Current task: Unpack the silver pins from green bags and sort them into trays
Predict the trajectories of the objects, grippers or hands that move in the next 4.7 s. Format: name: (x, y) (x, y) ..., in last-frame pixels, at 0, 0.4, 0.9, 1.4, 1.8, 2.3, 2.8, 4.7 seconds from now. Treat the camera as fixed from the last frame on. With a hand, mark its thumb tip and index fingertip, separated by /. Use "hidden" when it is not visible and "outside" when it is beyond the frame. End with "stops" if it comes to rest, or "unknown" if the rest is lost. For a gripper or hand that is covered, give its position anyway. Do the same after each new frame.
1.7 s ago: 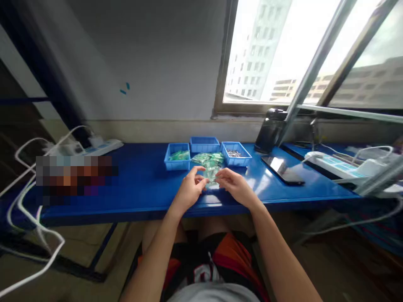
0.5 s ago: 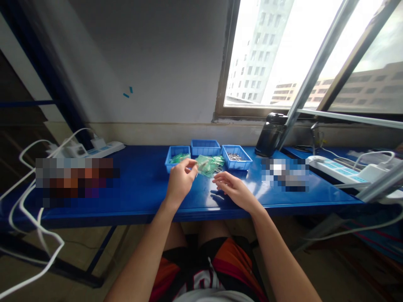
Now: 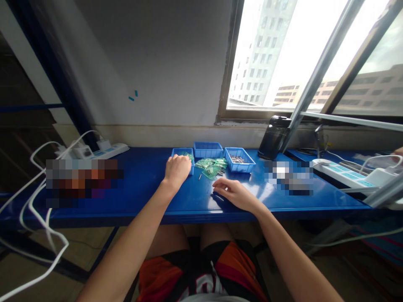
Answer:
left hand: (189, 160)/(188, 164) (203, 180)/(200, 180) (200, 175)/(198, 176) unknown
right hand: (217, 188)/(213, 189) (221, 179)/(217, 180) (219, 180)/(216, 182) stops

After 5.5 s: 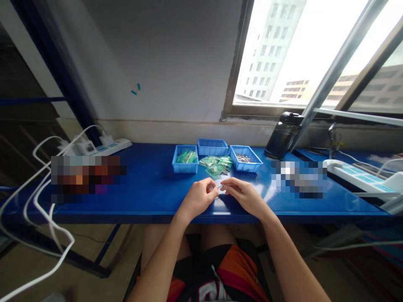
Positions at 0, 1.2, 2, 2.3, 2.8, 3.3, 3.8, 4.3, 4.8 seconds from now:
left hand: (218, 188)/(217, 192) (220, 188)/(221, 189) (219, 188)/(221, 190) (218, 187)/(220, 189) (219, 189)/(220, 190) (224, 192)/(225, 186) (222, 190)/(225, 182) (225, 193)/(228, 181) (220, 187)/(221, 190)
right hand: (225, 187)/(220, 185) (222, 190)/(220, 196) (224, 187)/(221, 191) (225, 186)/(222, 189) (222, 189)/(220, 192) (224, 187)/(221, 190) (224, 186)/(222, 188) (224, 186)/(222, 188) (224, 187)/(224, 191)

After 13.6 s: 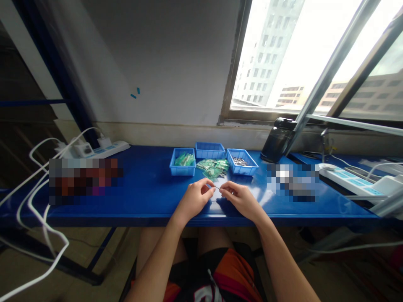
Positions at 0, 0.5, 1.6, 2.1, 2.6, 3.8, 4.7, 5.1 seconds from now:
left hand: (216, 189)/(216, 190) (220, 197)/(225, 186) (215, 193)/(216, 194) (215, 193)/(215, 196) (214, 193)/(215, 194) (215, 186)/(215, 191) (220, 196)/(226, 189) (218, 191)/(219, 189)

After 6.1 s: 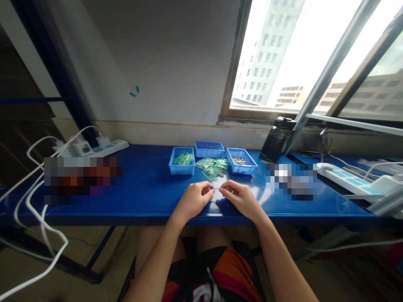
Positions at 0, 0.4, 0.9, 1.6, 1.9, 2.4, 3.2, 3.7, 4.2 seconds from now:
left hand: (214, 190)/(216, 192) (214, 192)/(216, 196) (214, 193)/(215, 199) (214, 187)/(215, 191) (217, 191)/(220, 187) (220, 196)/(224, 184) (214, 193)/(216, 195) (213, 192)/(213, 193) (218, 193)/(220, 188)

